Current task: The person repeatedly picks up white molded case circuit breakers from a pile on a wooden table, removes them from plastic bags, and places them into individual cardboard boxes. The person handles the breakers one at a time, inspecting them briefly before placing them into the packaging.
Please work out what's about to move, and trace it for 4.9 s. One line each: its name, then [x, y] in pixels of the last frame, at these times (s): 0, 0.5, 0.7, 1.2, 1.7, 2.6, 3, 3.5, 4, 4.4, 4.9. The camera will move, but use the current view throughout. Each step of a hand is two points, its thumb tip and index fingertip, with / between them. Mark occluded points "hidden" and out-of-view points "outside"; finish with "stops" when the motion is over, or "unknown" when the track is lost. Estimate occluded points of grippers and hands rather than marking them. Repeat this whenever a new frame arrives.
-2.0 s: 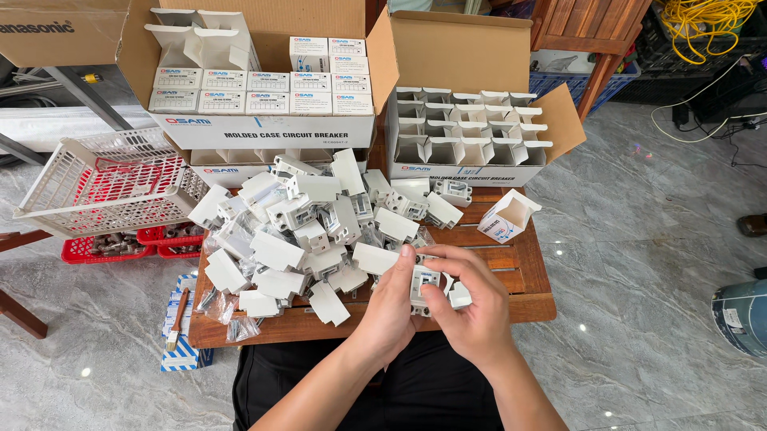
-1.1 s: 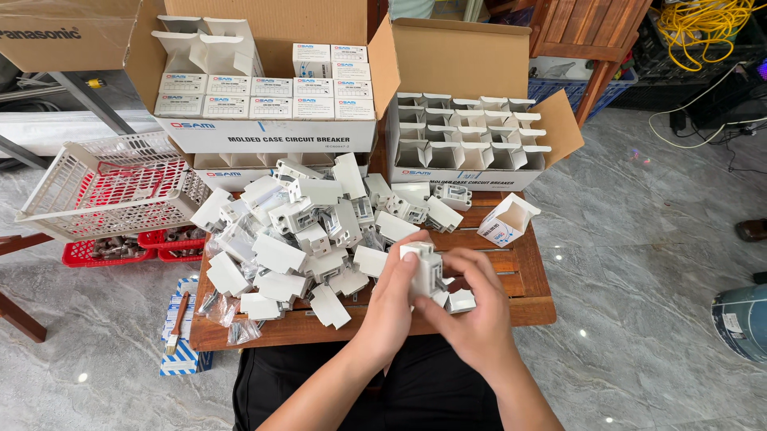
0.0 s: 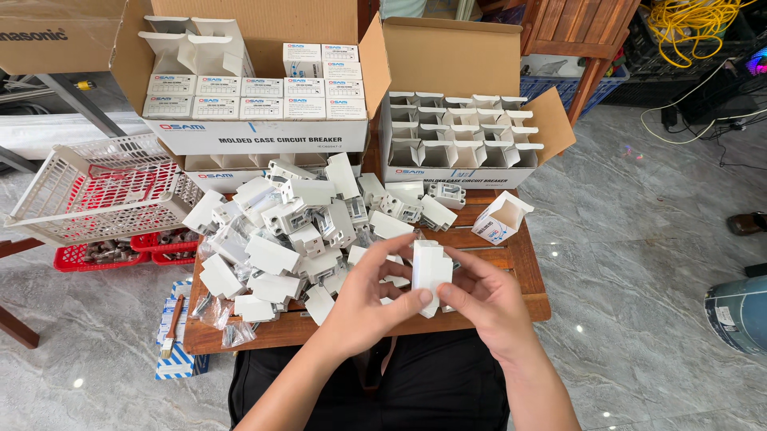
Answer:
white circuit breaker: [430, 275] [430, 284] [431, 277] [429, 272] [441, 277] [477, 280] [548, 230] [531, 206] [531, 219] [529, 218] [526, 226]
left hand: [427, 294]/[417, 240] [417, 296]/[435, 267] [408, 303]/[415, 242] [428, 293]/[416, 236] [435, 293]/[435, 273] [467, 292]/[482, 260] [507, 222]/[499, 210] [495, 213]/[507, 200] [494, 217]/[499, 199] [496, 226]/[499, 205] [494, 228]/[496, 207]
right hand: [440, 290]/[441, 250] [452, 277]/[434, 257] [448, 286]/[445, 251] [436, 295]/[437, 261] [445, 288]/[437, 248] [487, 293]/[491, 253] [554, 241]/[553, 217] [536, 211]/[545, 195] [528, 228]/[535, 211] [523, 226]/[536, 214] [530, 235]/[527, 213]

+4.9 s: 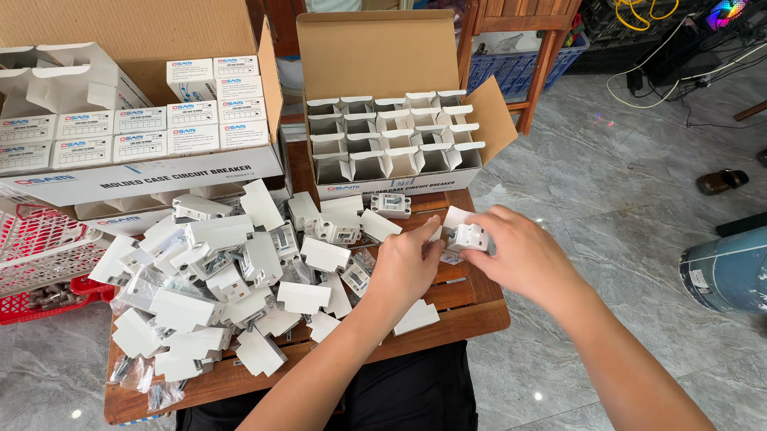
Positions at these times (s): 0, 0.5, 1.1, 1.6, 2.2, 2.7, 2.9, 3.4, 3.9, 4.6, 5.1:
white circuit breaker: [470, 238] [453, 244] stops
small clear bag of screws: [363, 260] [363, 260] hidden hidden [402, 291] [397, 303] [394, 309] [402, 312] stops
left hand: [434, 246]/[436, 221] [435, 254]/[437, 227] [368, 284]/[380, 281] [366, 272]/[373, 256] [392, 289]/[389, 274] [380, 324]/[377, 291] [373, 335]/[371, 300] [396, 346]/[374, 317] [395, 332]/[396, 315] [392, 321]/[396, 316] [386, 321]/[389, 302]
right hand: [471, 251]/[467, 225] [465, 260]/[469, 253] [482, 266]/[478, 260] [470, 299]/[466, 292] [404, 306]/[403, 295] [392, 320]/[399, 293] [393, 320]/[400, 302] [397, 325]/[397, 313] [404, 324]/[408, 298] [410, 318]/[409, 307] [408, 321]/[404, 298]

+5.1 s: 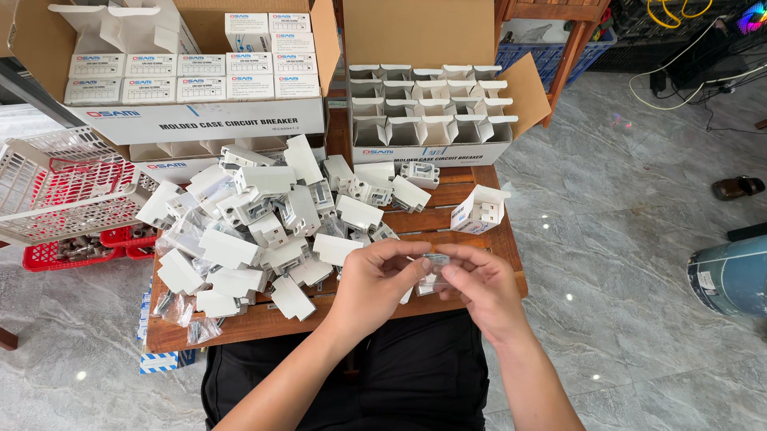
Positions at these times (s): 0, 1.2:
small clear bag of screws: [434, 266] [487, 236]
left hand: [425, 264]/[427, 250] [481, 237]/[481, 224]
right hand: [442, 270]/[438, 250] [493, 243]/[497, 230]

